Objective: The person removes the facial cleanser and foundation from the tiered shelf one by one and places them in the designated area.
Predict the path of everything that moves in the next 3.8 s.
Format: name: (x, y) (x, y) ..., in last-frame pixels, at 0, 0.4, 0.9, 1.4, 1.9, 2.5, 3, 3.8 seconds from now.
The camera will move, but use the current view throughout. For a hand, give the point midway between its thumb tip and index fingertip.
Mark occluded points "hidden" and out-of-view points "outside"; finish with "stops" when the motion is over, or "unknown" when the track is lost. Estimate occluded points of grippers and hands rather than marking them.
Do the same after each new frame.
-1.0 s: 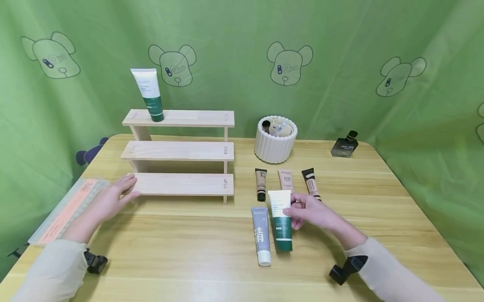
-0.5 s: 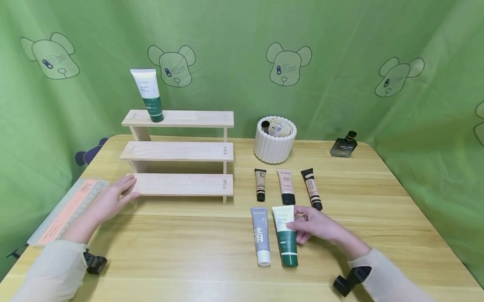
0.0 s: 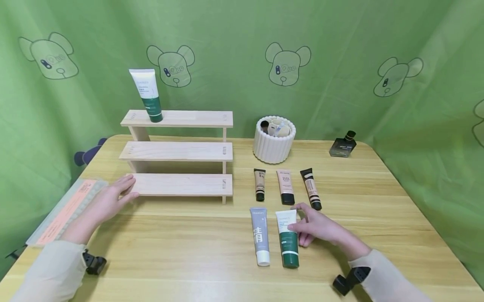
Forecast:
right hand: (301, 217) (301, 218) (303, 218) (304, 204) (278, 164) (233, 132) (206, 113) unknown

